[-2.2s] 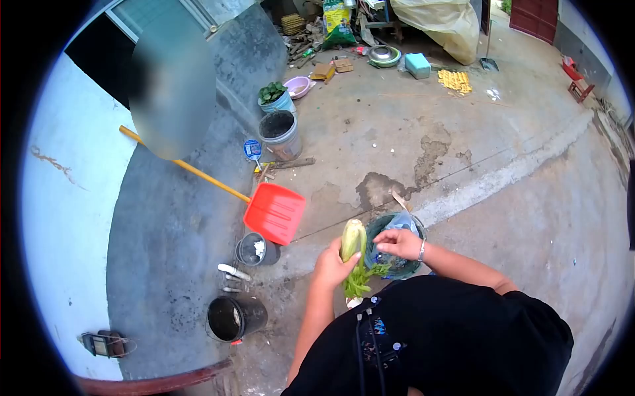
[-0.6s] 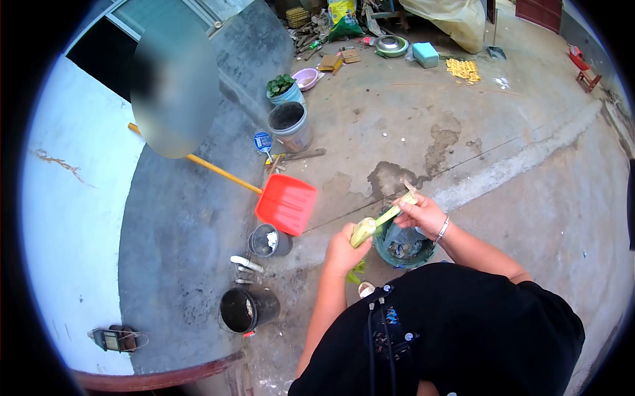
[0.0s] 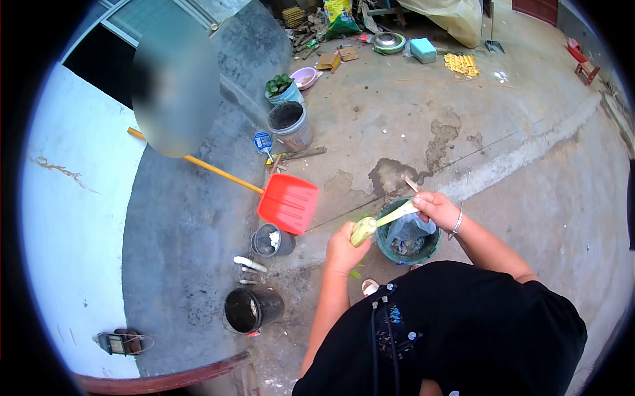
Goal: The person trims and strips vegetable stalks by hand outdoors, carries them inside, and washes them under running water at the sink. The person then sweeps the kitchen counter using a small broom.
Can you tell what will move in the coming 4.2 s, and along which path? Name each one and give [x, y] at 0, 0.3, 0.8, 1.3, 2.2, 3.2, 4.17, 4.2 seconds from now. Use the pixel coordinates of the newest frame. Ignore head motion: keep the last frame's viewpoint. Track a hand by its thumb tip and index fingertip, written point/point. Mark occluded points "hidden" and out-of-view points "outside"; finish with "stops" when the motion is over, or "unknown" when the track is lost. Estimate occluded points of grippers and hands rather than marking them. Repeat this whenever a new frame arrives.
leafy celery bunch: [360, 239] [369, 239] [372, 239] [351, 228] [384, 237] [396, 243] [365, 238] [363, 237]
left hand: [369, 236]/[358, 232] [379, 239]/[368, 233] [383, 237]/[372, 231] [363, 222]/[348, 209] [385, 222]/[383, 220] [395, 226]/[391, 225] [354, 230]/[362, 217] [350, 230]/[359, 217]
right hand: [413, 202]/[419, 214] [418, 199]/[417, 211] [412, 203]/[408, 212] [407, 199]/[406, 209] [395, 210]/[390, 218] [399, 203]/[396, 213] [440, 189]/[436, 196] [443, 187]/[440, 195]

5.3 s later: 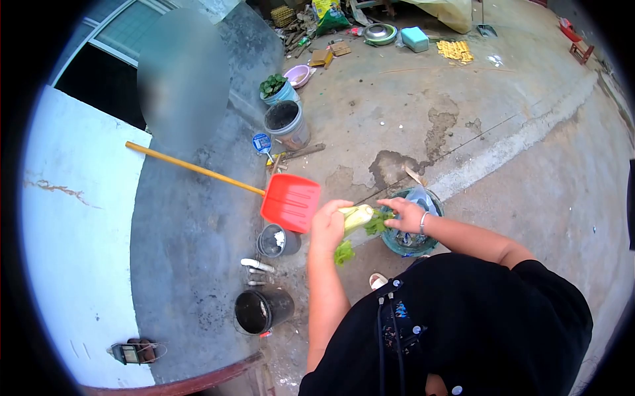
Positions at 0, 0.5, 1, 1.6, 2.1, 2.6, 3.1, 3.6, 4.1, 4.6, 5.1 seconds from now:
leafy celery bunch: [350, 222] [337, 232] [299, 238] [346, 227] [346, 214] [361, 220] [349, 232] [346, 233] [329, 235] [362, 224] [366, 224]
loose celery stalks: [363, 211] [363, 210] [314, 217] [362, 219] [375, 216] [378, 218] [385, 210] [401, 184] [414, 174] [390, 226] [394, 196]
left hand: [336, 214]/[349, 206] [322, 227]/[332, 215] [282, 237]/[289, 225] [331, 223]/[340, 214] [335, 206]/[327, 196] [364, 208]/[347, 200] [363, 224]/[341, 209] [354, 237]/[347, 219] [342, 229]/[331, 225] [375, 220]/[366, 214] [377, 224]/[368, 216]
right hand: [387, 220]/[383, 204] [394, 205]/[395, 204] [442, 160]/[440, 163] [377, 226]/[370, 205] [362, 226]/[360, 223] [365, 235]/[366, 226] [373, 226]/[373, 219] [397, 192]/[393, 184] [404, 185]/[401, 183] [376, 229]/[372, 231] [388, 206]/[390, 201]

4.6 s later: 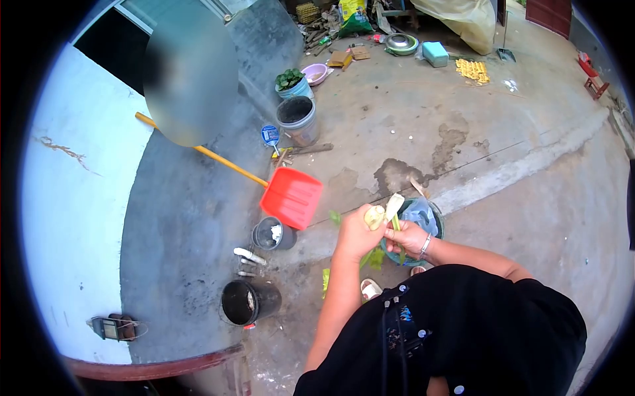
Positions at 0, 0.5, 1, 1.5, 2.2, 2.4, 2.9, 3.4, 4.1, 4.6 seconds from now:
leafy celery bunch: [372, 224] [376, 224] [380, 219] [384, 217] [368, 214] [376, 218] [372, 221] [377, 217] [360, 208] [370, 199]
loose celery stalks: [398, 230] [407, 201] [413, 209] [403, 218] [410, 202] [407, 202] [407, 204] [403, 203] [413, 186] [396, 200]
left hand: [386, 222]/[377, 215] [387, 226]/[379, 217] [391, 222]/[382, 214] [392, 217]/[386, 211] [379, 212]/[370, 204] [390, 218]/[382, 208] [385, 218]/[377, 209] [386, 214]/[380, 210] [374, 206]/[367, 196] [383, 199]/[375, 194]
right hand: [384, 231]/[379, 233] [399, 209]/[401, 205] [407, 202]/[402, 210] [396, 206]/[396, 213] [398, 198]/[395, 209] [394, 205]/[394, 213] [400, 188]/[394, 199] [392, 193]/[393, 201] [395, 188]/[394, 193] [390, 203]/[391, 200]

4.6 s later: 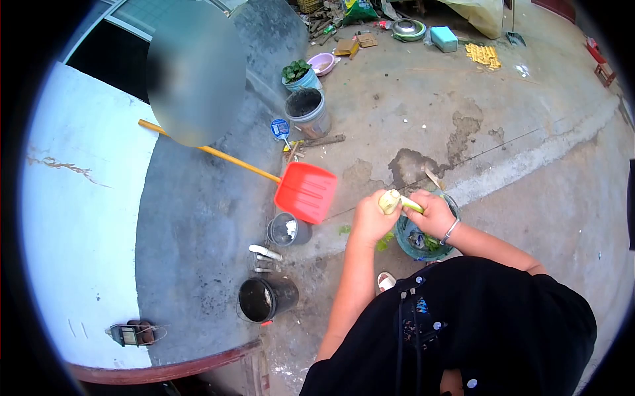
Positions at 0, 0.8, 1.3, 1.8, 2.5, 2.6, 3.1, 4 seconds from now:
leafy celery bunch: [387, 206] [386, 209] [391, 217] [383, 215] [261, 204] [268, 198] [298, 186] [380, 231]
loose celery stalks: [414, 206] [420, 204] [418, 209] [422, 209] [515, 219] [498, 218] [411, 200] [405, 215]
left hand: [400, 206]/[392, 201] [394, 207]/[388, 198] [400, 215]/[394, 205] [391, 215]/[387, 203] [270, 186]/[262, 182] [278, 184]/[270, 179] [311, 176]/[304, 168] [385, 234]/[387, 220]
right hand: [408, 210]/[409, 207] [408, 210]/[405, 206] [407, 217]/[407, 217] [412, 216]/[409, 214] [510, 225]/[512, 227] [493, 226]/[497, 229] [403, 208]/[396, 198] [398, 222]/[396, 219]

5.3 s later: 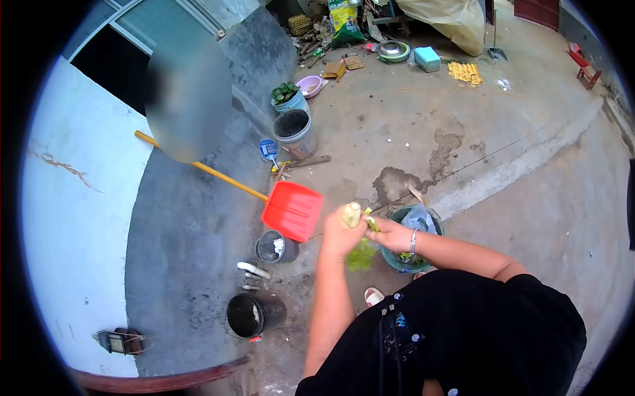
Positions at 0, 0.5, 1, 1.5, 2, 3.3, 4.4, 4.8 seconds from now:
leafy celery bunch: [352, 223] [354, 240] [358, 240] [340, 225] [291, 227] [359, 211] [364, 213] [368, 211]
loose celery stalks: [373, 224] [390, 218] [380, 222] [382, 212] [408, 171] [384, 222] [395, 213] [396, 209]
left hand: [364, 215]/[357, 215] [363, 214]/[345, 216] [351, 208]/[345, 202] [352, 221]/[342, 212] [306, 220]/[299, 218] [372, 210]/[366, 205] [376, 211]/[372, 200] [377, 205]/[373, 201]
right hand: [363, 234]/[355, 216] [379, 221]/[378, 223] [362, 231]/[362, 222] [369, 221]/[368, 214] [396, 182]/[391, 179] [377, 195]/[378, 202] [388, 187]/[386, 192] [385, 191]/[388, 194]

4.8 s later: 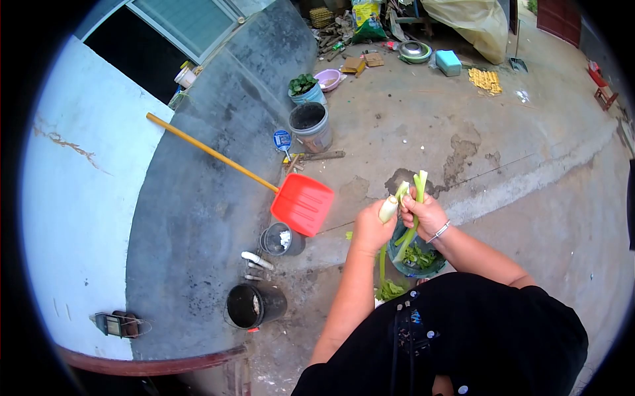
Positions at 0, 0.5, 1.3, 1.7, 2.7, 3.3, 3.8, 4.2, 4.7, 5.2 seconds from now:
leafy celery bunch: [385, 217] [363, 202] [314, 184] [313, 185] [291, 213] [307, 213] [379, 221] [369, 221] [393, 228] [372, 240]
loose celery stalks: [414, 218] [405, 231] [415, 219] [388, 219] [404, 269] [414, 220] [397, 228] [414, 217] [406, 218] [415, 210]
left hand: [394, 211]/[390, 206] [376, 192]/[369, 190] [324, 171]/[317, 173] [321, 173]/[313, 175] [293, 204]/[287, 207] [317, 205]/[311, 203] [386, 219]/[377, 195] [382, 214]/[372, 196] [397, 217]/[389, 202] [379, 223]/[374, 218]
right hand: [404, 198]/[407, 202] [393, 236]/[395, 235] [406, 226]/[408, 225] [381, 227]/[379, 226] [407, 289]/[405, 287] [409, 229]/[409, 221] [385, 211]/[377, 214] [407, 197]/[403, 201] [389, 224]/[390, 216] [404, 220]/[405, 212]

